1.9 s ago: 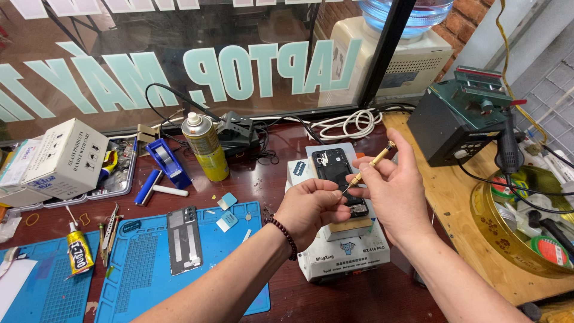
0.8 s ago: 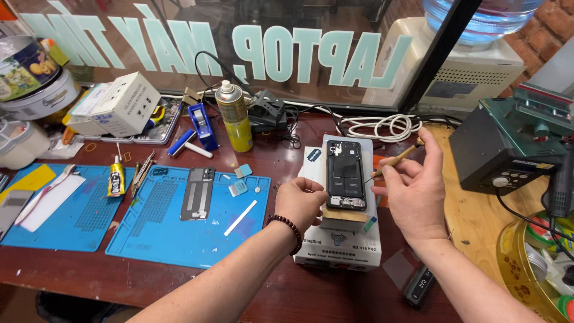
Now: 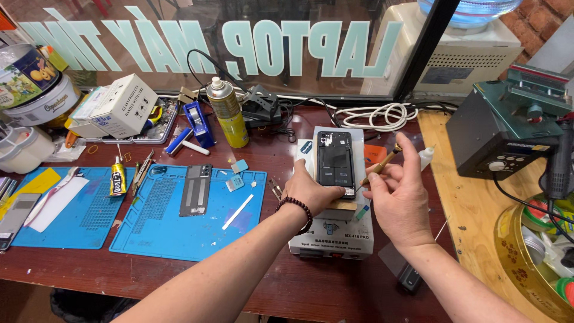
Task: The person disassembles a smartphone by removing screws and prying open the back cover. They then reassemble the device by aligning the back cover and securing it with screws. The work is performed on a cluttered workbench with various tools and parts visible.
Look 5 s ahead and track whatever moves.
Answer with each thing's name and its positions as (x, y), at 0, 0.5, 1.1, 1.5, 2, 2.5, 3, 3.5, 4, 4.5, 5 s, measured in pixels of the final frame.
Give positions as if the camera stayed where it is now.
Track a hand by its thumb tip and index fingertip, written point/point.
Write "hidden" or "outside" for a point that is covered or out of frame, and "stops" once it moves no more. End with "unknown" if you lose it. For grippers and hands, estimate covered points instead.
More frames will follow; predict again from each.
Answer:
gold precision screwdriver: (380, 165) (379, 164) (378, 167) (373, 169) (379, 168) (369, 165) (369, 164) (368, 162) (385, 164) (383, 189) (386, 169)
left hand: (343, 193)/(306, 167) (344, 193)/(309, 169) (344, 193)/(307, 168) (333, 187)/(299, 165) (321, 189)/(295, 168) (322, 188)/(293, 170) (323, 187)/(292, 171) (324, 187)/(293, 172) (326, 189)/(298, 173) (333, 191)/(305, 171) (333, 175)/(315, 154)
right hand: (371, 175)/(398, 136) (372, 172)/(397, 134) (369, 179)/(394, 139) (362, 183)/(382, 143) (363, 162)/(373, 152) (353, 168)/(365, 155) (350, 169)/(357, 153) (362, 167)/(360, 153) (385, 150)/(391, 129) (361, 192)/(366, 187) (368, 170)/(376, 155)

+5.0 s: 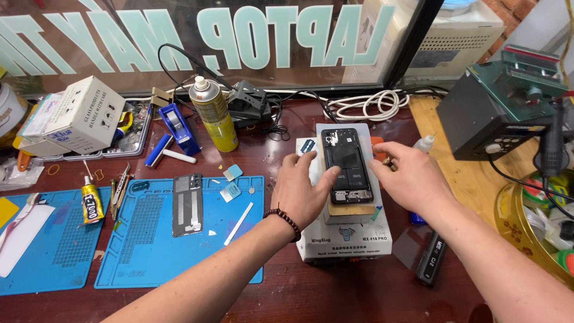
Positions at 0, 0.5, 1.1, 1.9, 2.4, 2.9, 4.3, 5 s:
gold precision screwdriver: (389, 162) hidden hidden (369, 145) (368, 150) (393, 167) (398, 175) (258, 188)
left hand: (337, 174)/(313, 152) (352, 185)/(335, 164) (347, 185)/(336, 165) (328, 168)/(315, 167) (327, 156)/(316, 164) (340, 163)/(314, 164) (335, 196)/(315, 199) (262, 195)/(261, 196)
right hand: (371, 165)/(377, 148) (363, 163)/(355, 154) (358, 149)/(353, 146) (345, 160)/(356, 133) (343, 164)/(360, 138) (361, 148)/(364, 150) (376, 184)/(379, 178) (279, 171)/(281, 150)

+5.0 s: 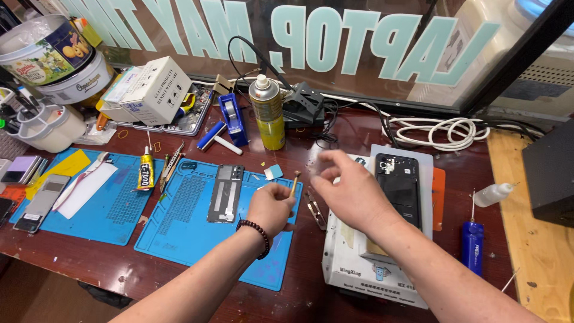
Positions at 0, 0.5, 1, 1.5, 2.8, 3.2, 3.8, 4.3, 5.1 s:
gold precision screwdriver: (292, 192) (258, 218) stops
dark phone back cover: (225, 194) (233, 188) (246, 182) (304, 155) (261, 142) (287, 131) (279, 171) (291, 145) (267, 103)
blue rotary tool with metal tip: (472, 246) (472, 246) (472, 246) (464, 244) (332, 156) (345, 157) (351, 179) (331, 174) (322, 222)
left hand: (295, 198)/(294, 198) (248, 197)/(223, 183) (252, 182)/(256, 178) (294, 126)/(325, 141) (276, 142)/(304, 139) (263, 121)/(298, 121) (277, 134)/(287, 119) (253, 95)/(285, 109) (258, 107)/(280, 106)
right hand: (317, 181)/(324, 160) (298, 186)/(302, 177) (489, 154)/(494, 154) (452, 229)/(478, 212) (329, 121)/(348, 91) (349, 120)/(380, 94) (323, 156)/(333, 126) (324, 141)/(340, 120) (298, 179)/(307, 138)

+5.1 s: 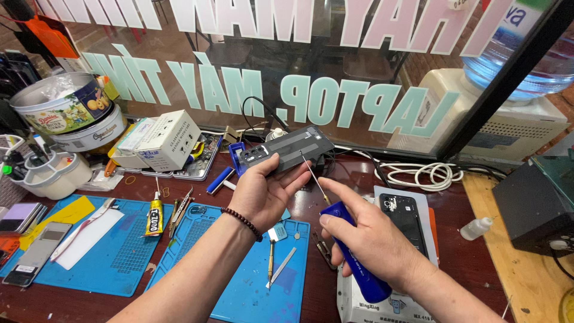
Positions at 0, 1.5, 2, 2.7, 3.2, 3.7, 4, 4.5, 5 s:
blue rotary tool with metal tip: (355, 252) (352, 260) (353, 261) (364, 257) (358, 259) (363, 257) (364, 257) (366, 254) (371, 253)
left hand: (273, 155)/(291, 155) (275, 163)/(291, 161) (273, 162)/(291, 162) (271, 165)/(287, 165) stops
right hand: (321, 218)/(320, 181) (318, 224)/(316, 189) (320, 225)/(319, 190) (330, 221)/(328, 187) (326, 223)/(322, 189) (327, 220)/(327, 188) (328, 222)/(327, 188) (334, 220)/(329, 184) (339, 219)/(336, 185)

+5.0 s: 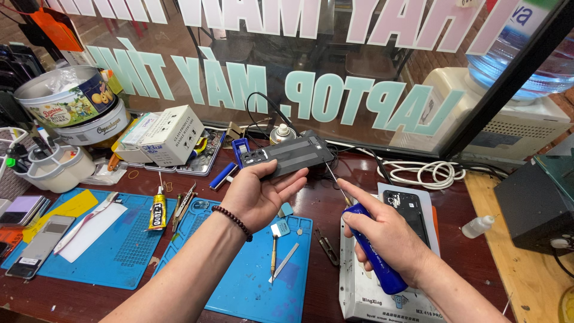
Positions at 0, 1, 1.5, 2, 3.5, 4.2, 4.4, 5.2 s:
dark phone back cover: (287, 155) (287, 158) (287, 156) (313, 174) (252, 147) (251, 148) (253, 151) (253, 153)
blue rotary tool with metal tip: (374, 249) (382, 248) (395, 250) (373, 204) (344, 267) stops
left hand: (272, 161)/(289, 161) (273, 163)/(290, 163) (266, 159)/(284, 160) (278, 148)/(304, 162) (259, 131)/(272, 132) (257, 135)/(269, 131) (258, 138)/(271, 134) (253, 139)/(273, 136)
right hand: (343, 215)/(340, 181) (352, 215)/(350, 183) (368, 218)/(360, 185) (354, 177)/(357, 160) (308, 238)/(300, 194) (304, 234)/(300, 193) (303, 237)/(298, 194) (302, 240)/(299, 197)

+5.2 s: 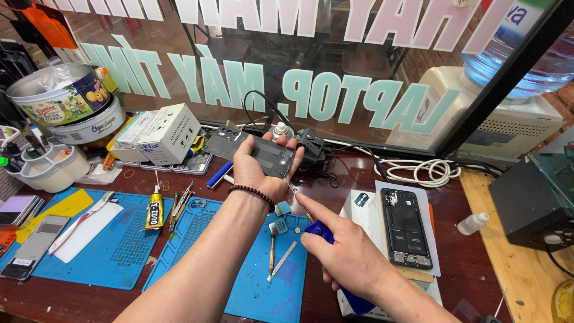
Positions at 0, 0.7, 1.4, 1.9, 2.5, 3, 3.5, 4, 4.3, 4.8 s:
dark phone back cover: (251, 152) (263, 159) (266, 161) (266, 163) (265, 166) (268, 166) (276, 169) (280, 193) (281, 197) (280, 201)
blue rotary tool with metal tip: (339, 267) (347, 267) (352, 264) (353, 266) (356, 263) (358, 263) (363, 266) (377, 268) (379, 270) (382, 272)
left hand: (250, 138)/(271, 135) (265, 145)/(284, 143) (268, 148)/(288, 148) (266, 149)/(288, 150) (268, 151)/(287, 153) (268, 150)/(291, 154) (278, 158)/(297, 165) (288, 188)/(295, 194) (289, 195)/(294, 200) (290, 199)/(305, 196)
right hand: (301, 238)/(297, 195) (309, 242)/(302, 200) (317, 236)/(310, 196) (318, 239)/(311, 202) (321, 235)/(315, 197) (323, 234)/(316, 196) (327, 239)/(315, 200) (339, 243)/(323, 203) (341, 247)/(325, 206) (344, 249)/(324, 209)

